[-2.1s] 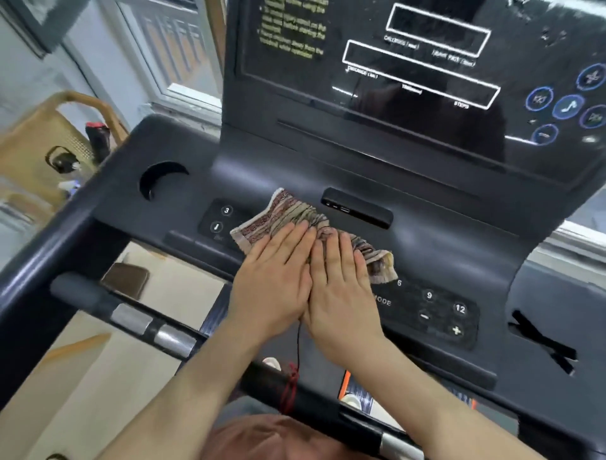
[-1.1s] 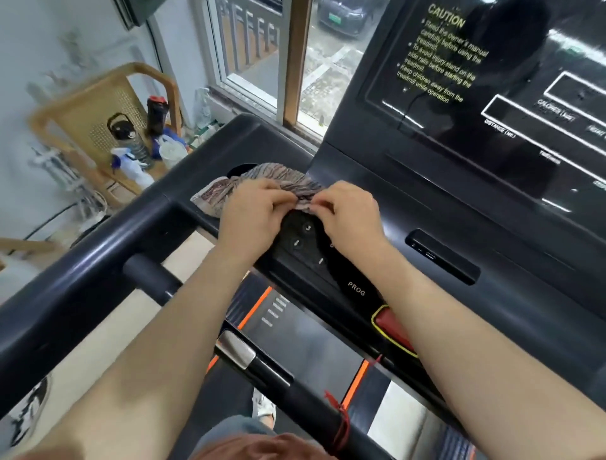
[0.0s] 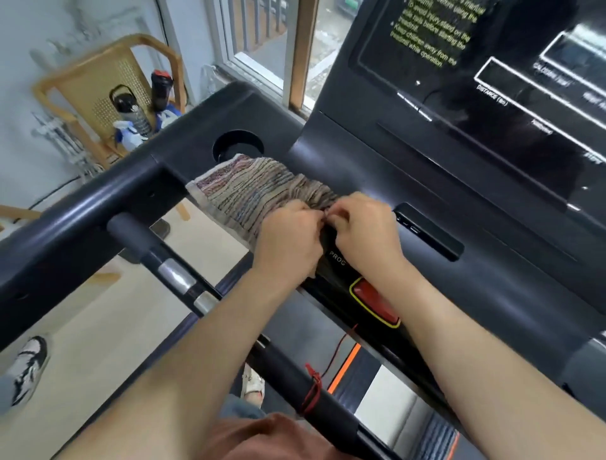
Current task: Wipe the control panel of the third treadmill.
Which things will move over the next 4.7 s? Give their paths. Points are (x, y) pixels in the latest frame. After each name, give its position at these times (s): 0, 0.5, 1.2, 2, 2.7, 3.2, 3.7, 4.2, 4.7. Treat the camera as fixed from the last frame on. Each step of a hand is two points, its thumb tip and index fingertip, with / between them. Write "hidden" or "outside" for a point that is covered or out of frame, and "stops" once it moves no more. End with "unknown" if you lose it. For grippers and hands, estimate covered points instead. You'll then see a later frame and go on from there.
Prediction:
striped cloth rag: (260, 193) (281, 203) (321, 232) (378, 288) (414, 305) (458, 344) (469, 340) (510, 314) (510, 360)
left hand: (313, 225)/(316, 229) (341, 241)/(343, 237) (384, 272)/(384, 273) (447, 352)/(442, 351) (492, 369)/(488, 369) (526, 432)/(514, 429) (545, 415)/(540, 414) (557, 377)/(553, 367) (503, 443)/(514, 426)
right hand: (336, 218)/(331, 219) (365, 243)/(359, 242) (403, 270)/(398, 271) (465, 351)/(458, 354) (510, 370)/(505, 373) (540, 433)/(537, 436) (551, 414)/(547, 412) (593, 348)/(567, 331) outside

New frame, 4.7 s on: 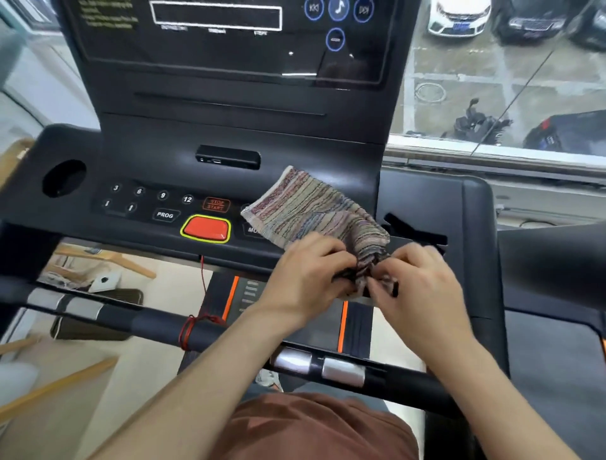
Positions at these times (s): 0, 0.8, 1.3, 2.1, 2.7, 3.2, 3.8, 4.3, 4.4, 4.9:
striped cloth rag: (320, 216) (261, 208) (233, 201) (133, 190) (121, 188) (109, 173) (121, 186) (100, 173) (99, 172) (119, 164)
left hand: (346, 282)/(348, 264) (216, 268)/(190, 267) (195, 266)/(196, 267) (86, 235)/(71, 222) (62, 236)/(62, 216) (55, 221)/(57, 213) (84, 157)/(91, 158) (57, 211)/(72, 229) (55, 212)/(71, 230) (109, 125)/(110, 140)
right hand: (374, 281)/(382, 276) (224, 265)/(218, 248) (200, 255)/(202, 253) (110, 233)/(110, 239) (105, 236)/(107, 238) (61, 196)/(83, 199) (97, 149)/(93, 140) (74, 202)/(80, 205) (72, 202)/(77, 204) (108, 146)/(110, 125)

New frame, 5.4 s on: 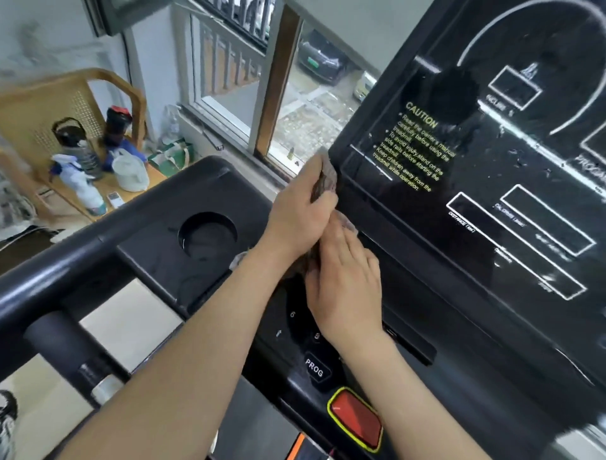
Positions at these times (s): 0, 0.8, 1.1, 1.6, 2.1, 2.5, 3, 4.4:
striped cloth rag: (317, 232) (381, 247) (507, 346) (578, 328) (463, 155) outside outside outside
left hand: (330, 189)/(345, 156) (466, 235)/(450, 180) (577, 392)/outside outside (497, 52)/outside outside outside outside/(520, 443)
right hand: (316, 263)/(325, 218) (461, 316)/(460, 281) outside (585, 351)/outside (446, 199)/(494, 139) outside outside outside/(571, 429)

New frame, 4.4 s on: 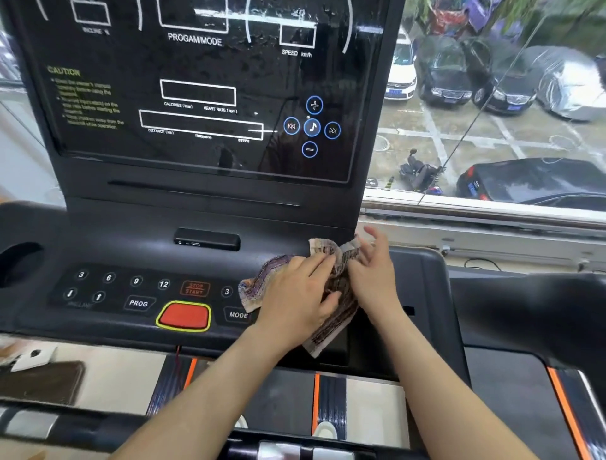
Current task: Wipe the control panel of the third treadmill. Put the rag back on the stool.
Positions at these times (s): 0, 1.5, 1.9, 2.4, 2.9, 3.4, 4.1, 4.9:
striped cloth rag: (317, 285) (47, 299) (61, 319) (143, 322) (303, 344) (278, 319) (287, 433) outside
left hand: (336, 292)/(329, 259) (36, 323)/(50, 280) (74, 349)/(41, 316) (158, 373)/(155, 331) (307, 400)/(316, 369) (256, 331)/(255, 301) (258, 421)/(263, 416) outside
right hand: (353, 265)/(358, 227) (88, 327)/(71, 286) (90, 322)/(85, 296) (167, 317)/(166, 300) (327, 353)/(333, 321) (274, 326)/(308, 277) (296, 456)/(287, 433) outside

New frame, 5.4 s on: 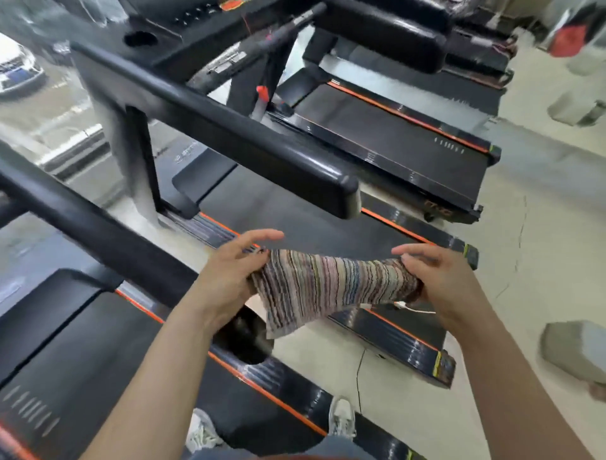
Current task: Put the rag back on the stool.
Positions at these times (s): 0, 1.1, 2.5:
striped cloth rag: (327, 285) (585, 213) outside
left hand: (270, 258)/(286, 237) (530, 162)/(523, 174) outside
right hand: (403, 257)/(390, 254) outside outside

